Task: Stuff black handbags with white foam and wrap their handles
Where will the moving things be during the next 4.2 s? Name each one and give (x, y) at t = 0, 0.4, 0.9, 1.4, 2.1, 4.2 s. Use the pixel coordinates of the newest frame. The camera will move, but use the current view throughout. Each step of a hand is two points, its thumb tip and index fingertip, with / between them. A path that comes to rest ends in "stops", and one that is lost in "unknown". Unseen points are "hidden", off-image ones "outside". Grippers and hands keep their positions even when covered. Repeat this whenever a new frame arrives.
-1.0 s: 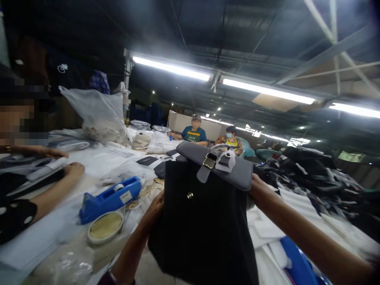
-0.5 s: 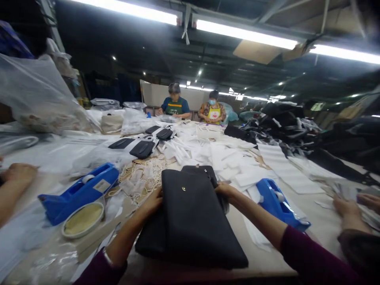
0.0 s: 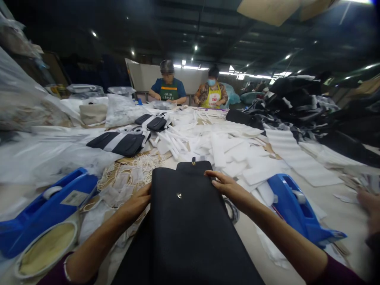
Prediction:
black handbag with gold clasp: (187, 230) (189, 229) (192, 225) (187, 229) (178, 220) (188, 212)
right hand: (212, 181)/(205, 174) (211, 186)/(209, 182) (206, 184)/(207, 184) (162, 186)/(168, 177) (169, 172)/(175, 171) (211, 180)/(210, 176)

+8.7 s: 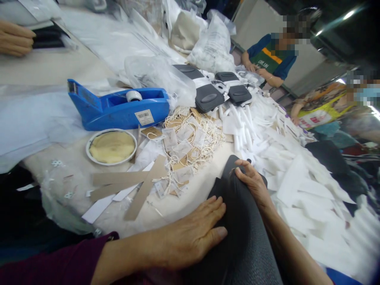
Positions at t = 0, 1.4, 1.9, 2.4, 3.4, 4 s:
black handbag with gold clasp: (237, 234) (254, 258) (261, 231) (275, 246) (258, 239) (268, 244)
left hand: (227, 233)/(228, 208) (232, 198)/(230, 198) (246, 201)/(245, 192) (259, 227)/(280, 202) (259, 246)/(279, 221) (269, 256)/(280, 234)
right hand: (236, 170)/(237, 164) (276, 228)/(264, 200) (262, 235)/(249, 207) (342, 251)/(328, 237) (280, 229)/(278, 234) (287, 228)/(277, 202)

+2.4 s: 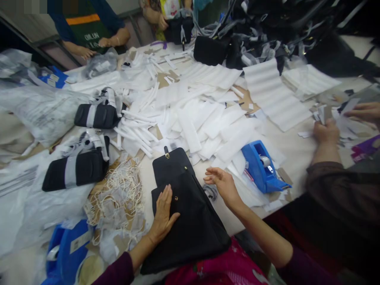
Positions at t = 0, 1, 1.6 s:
left hand: (178, 211)/(171, 191) (184, 219)/(182, 196) (188, 220)/(188, 199)
right hand: (207, 177)/(202, 173) (196, 185)/(199, 187) (190, 190)/(179, 180)

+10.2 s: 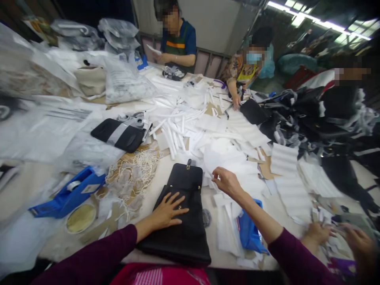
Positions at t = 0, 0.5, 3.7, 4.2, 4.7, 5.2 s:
translucent white wrapping sheet: (218, 160) (237, 153) (183, 199) (177, 194) (179, 196) (178, 200)
right hand: (214, 179)/(215, 178) (257, 158)/(260, 162) (188, 183)/(181, 171) (185, 184)/(183, 173) (177, 199)/(174, 190) (175, 209)/(171, 196)

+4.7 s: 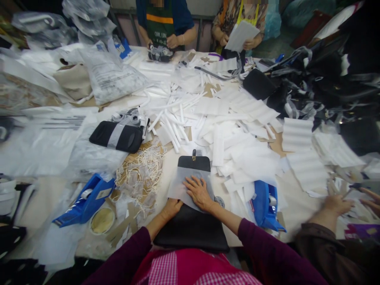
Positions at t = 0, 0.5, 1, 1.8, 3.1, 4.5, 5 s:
translucent white wrapping sheet: (190, 188) (190, 193) (191, 194) (192, 194) (192, 198) hidden hidden
left hand: (184, 196)/(186, 190) (175, 186)/(171, 178) (185, 183)/(188, 181) (190, 191)/(186, 181) (192, 191)/(185, 184) unknown
right hand: (188, 192)/(184, 183) (188, 201)/(181, 189) (191, 193)/(190, 183) (194, 189)/(199, 184) (196, 191)/(202, 185) unknown

